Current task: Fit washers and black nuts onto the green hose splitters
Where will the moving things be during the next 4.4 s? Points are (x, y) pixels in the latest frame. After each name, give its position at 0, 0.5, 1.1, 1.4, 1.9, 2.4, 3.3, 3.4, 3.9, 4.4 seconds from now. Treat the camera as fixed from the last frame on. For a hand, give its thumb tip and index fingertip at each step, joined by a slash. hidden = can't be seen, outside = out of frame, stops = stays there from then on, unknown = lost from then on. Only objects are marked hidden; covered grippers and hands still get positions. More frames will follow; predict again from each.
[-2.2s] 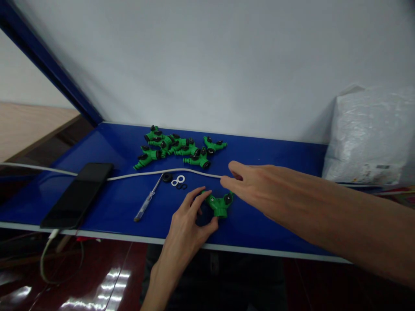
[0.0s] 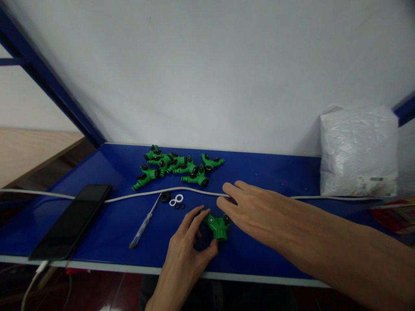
right hand: (235, 214)/(226, 213) (238, 211)/(232, 210) (239, 207)/(239, 213) (240, 218)/(228, 214) (228, 216)/(227, 218) (238, 209)/(230, 212) (235, 215)/(220, 208) (234, 211)/(224, 208) (241, 215)/(216, 213) (234, 208)/(225, 212)

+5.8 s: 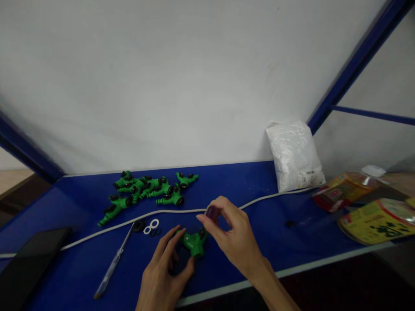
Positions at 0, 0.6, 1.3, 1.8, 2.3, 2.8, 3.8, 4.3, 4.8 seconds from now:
small screwdriver with red and blue handle: (211, 213) (249, 222) stops
small black valve knob: (290, 224) (290, 224) (288, 223) (242, 235) (226, 241) (216, 246) hidden hidden hidden
left hand: (188, 254)/(185, 232) (190, 253)/(186, 230) (190, 254)/(187, 231) (190, 254)/(187, 231) (191, 253)/(186, 229) (192, 253)/(177, 223) unknown
right hand: (202, 215)/(209, 216) (255, 224)/(250, 222) (292, 225)/(287, 222) (248, 234)/(245, 225) (238, 242)/(232, 231) (229, 239)/(222, 236) (186, 243)/(189, 243) (190, 247)/(178, 239) (192, 241)/(185, 241)

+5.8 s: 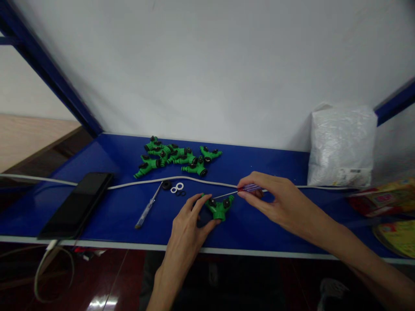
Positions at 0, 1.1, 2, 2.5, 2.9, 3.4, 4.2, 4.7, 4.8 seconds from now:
right hand: (241, 193)/(238, 192) (228, 192)/(216, 196) (221, 188)/(215, 189) (226, 192)/(213, 194) (222, 191)/(219, 195) (217, 193)/(211, 197) (220, 196)/(210, 195) (221, 196)/(218, 192) (222, 199)/(219, 195)

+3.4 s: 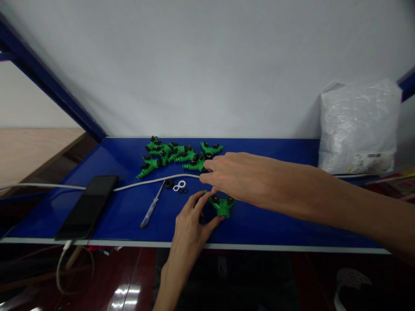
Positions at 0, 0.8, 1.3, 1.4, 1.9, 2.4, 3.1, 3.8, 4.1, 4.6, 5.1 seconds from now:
right hand: (216, 190)/(211, 194) (218, 193)/(209, 192) (221, 193)/(217, 189) (222, 196)/(220, 192) (216, 186)/(219, 191) (221, 196)/(219, 196) (222, 195)/(210, 190) (221, 197)/(207, 194) (226, 197)/(212, 192) (225, 198)/(207, 195) (223, 199)/(208, 193)

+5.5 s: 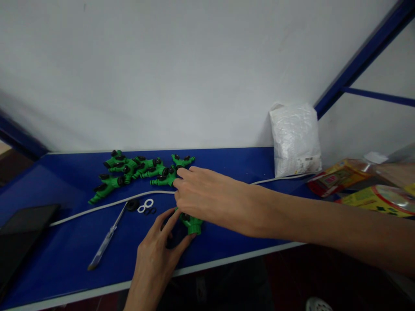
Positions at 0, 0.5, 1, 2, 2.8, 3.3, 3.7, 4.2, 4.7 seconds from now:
right hand: (190, 210)/(189, 212) (184, 218)/(181, 218) (191, 214)/(173, 214) (188, 217)/(178, 212) (187, 212)/(178, 209) (192, 215)/(165, 211) (186, 208)/(181, 207) (190, 221)/(163, 217) (184, 225)/(170, 221)

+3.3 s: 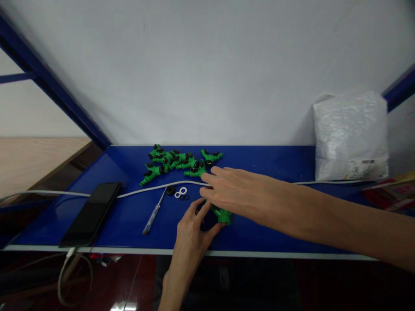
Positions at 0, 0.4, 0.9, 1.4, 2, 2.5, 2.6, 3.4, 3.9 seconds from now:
small screwdriver with red and blue handle: hidden hidden hidden hidden hidden hidden hidden (263, 189) (289, 206)
right hand: (225, 204)/(203, 196) (219, 197)/(215, 195) (225, 208)/(202, 200) (220, 210)/(207, 205) (223, 204)/(212, 200) (224, 202)/(223, 202) (226, 202)/(222, 200) (267, 191)/(263, 190) (286, 209)/(285, 203)

